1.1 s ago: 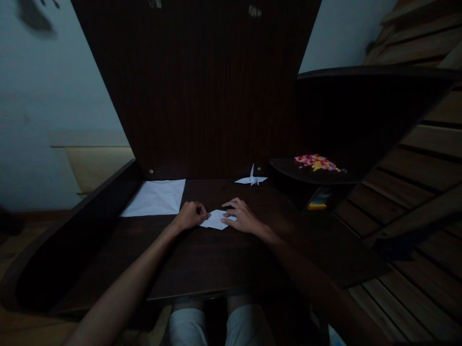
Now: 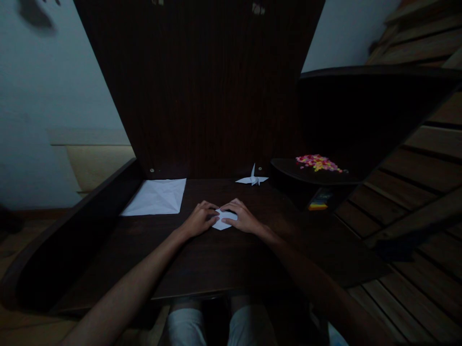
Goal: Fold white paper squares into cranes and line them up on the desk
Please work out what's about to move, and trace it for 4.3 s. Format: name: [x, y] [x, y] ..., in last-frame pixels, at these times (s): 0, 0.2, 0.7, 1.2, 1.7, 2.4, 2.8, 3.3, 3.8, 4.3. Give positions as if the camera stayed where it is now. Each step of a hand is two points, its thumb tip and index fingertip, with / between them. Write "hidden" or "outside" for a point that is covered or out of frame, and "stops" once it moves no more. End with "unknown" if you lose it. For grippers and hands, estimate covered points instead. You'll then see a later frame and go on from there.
partly folded white paper crane: [222, 221] [222, 221] [222, 222] [222, 221] [220, 222] [220, 218] [219, 215] [222, 212] stops
left hand: [218, 218]/[221, 216] [218, 218]/[221, 216] [220, 233]/[221, 224] [218, 221]/[224, 220] [217, 215]/[220, 212] [217, 217]/[213, 211] [219, 212]/[215, 208] [220, 210]/[215, 201] [220, 209]/[218, 198] [221, 209]/[215, 204]
right hand: [223, 221]/[219, 211] [223, 221]/[219, 212] [224, 233]/[222, 224] [224, 222]/[220, 219] [225, 216]/[229, 214] [224, 217]/[225, 210] [223, 215]/[227, 202] [226, 210]/[229, 197] [227, 207]/[229, 197] [226, 209]/[229, 203]

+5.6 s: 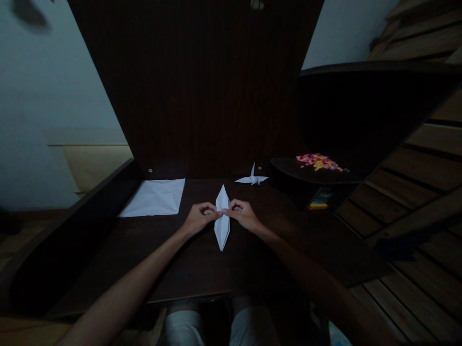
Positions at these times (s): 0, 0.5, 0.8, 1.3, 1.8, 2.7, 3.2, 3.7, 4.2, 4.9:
left hand: [223, 214]/[218, 215] [222, 214]/[218, 218] [223, 215]/[217, 218] [223, 215]/[216, 218] [222, 214]/[219, 217] [221, 211]/[220, 213] [221, 212]/[221, 211] [221, 209]/[221, 208] [221, 210]/[216, 198] [223, 211]/[221, 208]
right hand: [223, 212]/[230, 212] [224, 212]/[230, 215] [224, 213]/[230, 215] [224, 213]/[228, 215] [225, 212]/[226, 212] [226, 208]/[228, 195] [227, 207]/[226, 206] [227, 205]/[227, 207] [224, 211]/[226, 205] [223, 213]/[227, 211]

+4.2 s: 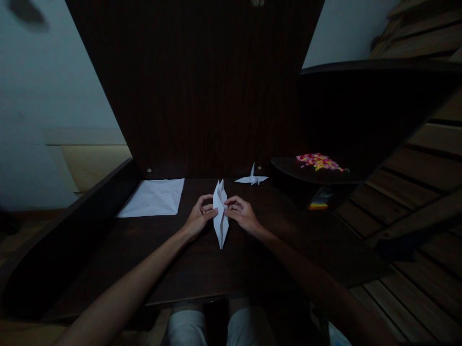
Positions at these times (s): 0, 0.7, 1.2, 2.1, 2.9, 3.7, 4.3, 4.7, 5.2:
left hand: [220, 211]/[215, 198] [222, 211]/[221, 208] [226, 219]/[219, 211] [225, 221]/[221, 204] [220, 208]/[218, 205] [215, 210]/[218, 203] [220, 213]/[218, 205] [220, 209]/[220, 209] [219, 209]/[213, 197]
right hand: [223, 211]/[225, 205] [223, 213]/[226, 211] [228, 205]/[232, 198] [225, 206]/[229, 207] [225, 208]/[230, 202] [229, 208]/[225, 204] [229, 209]/[226, 204] [226, 208]/[226, 206] [225, 208]/[228, 200]

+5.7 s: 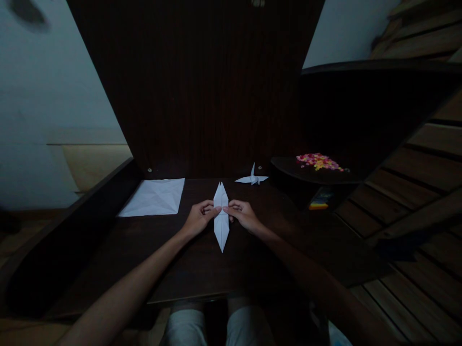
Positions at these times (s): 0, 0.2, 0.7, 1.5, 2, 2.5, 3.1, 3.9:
partly folded white paper crane: [221, 216] [220, 218] [221, 221] [221, 228] [220, 225] [219, 222] [218, 221] [219, 215]
left hand: [222, 210]/[220, 210] [222, 209]/[219, 213] [222, 209]/[220, 215] [225, 215]/[225, 221] [222, 211]/[222, 217] [220, 208]/[220, 208] [217, 209]/[222, 209] [220, 209]/[219, 201]

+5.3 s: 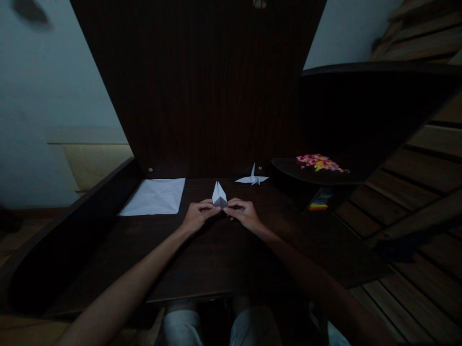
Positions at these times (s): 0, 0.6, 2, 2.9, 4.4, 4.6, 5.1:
partly folded white paper crane: [219, 198] [220, 201] [226, 208] [227, 216] [220, 205] stops
left hand: [221, 211]/[220, 211] [222, 210]/[215, 196] [225, 219]/[224, 199] [228, 226]/[224, 224] [219, 206]/[218, 210] [219, 206]/[217, 210] [219, 206]/[216, 205]
right hand: [226, 211]/[225, 209] [225, 209]/[229, 200] [225, 205]/[226, 210] [228, 203]/[228, 209] [222, 213]/[224, 211] stops

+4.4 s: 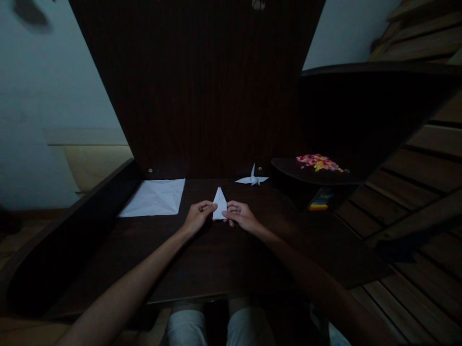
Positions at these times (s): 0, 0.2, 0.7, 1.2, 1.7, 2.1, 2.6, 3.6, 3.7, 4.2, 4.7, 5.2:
left hand: [219, 206]/[218, 211] [219, 206]/[217, 211] [219, 206]/[216, 205] [219, 206]/[218, 207] [216, 205]/[215, 204] [215, 203]/[215, 202] [210, 198]/[211, 202] [211, 199]/[210, 195] [212, 200]/[210, 194] [212, 201]/[211, 196] [211, 199]/[209, 194] [212, 203]/[208, 193]
right hand: [222, 214]/[224, 212] [222, 216]/[224, 213] [221, 216]/[222, 214] [221, 215]/[223, 219] [222, 212]/[222, 212] [224, 209]/[223, 209] [225, 208]/[224, 208] [232, 201]/[229, 198] stops

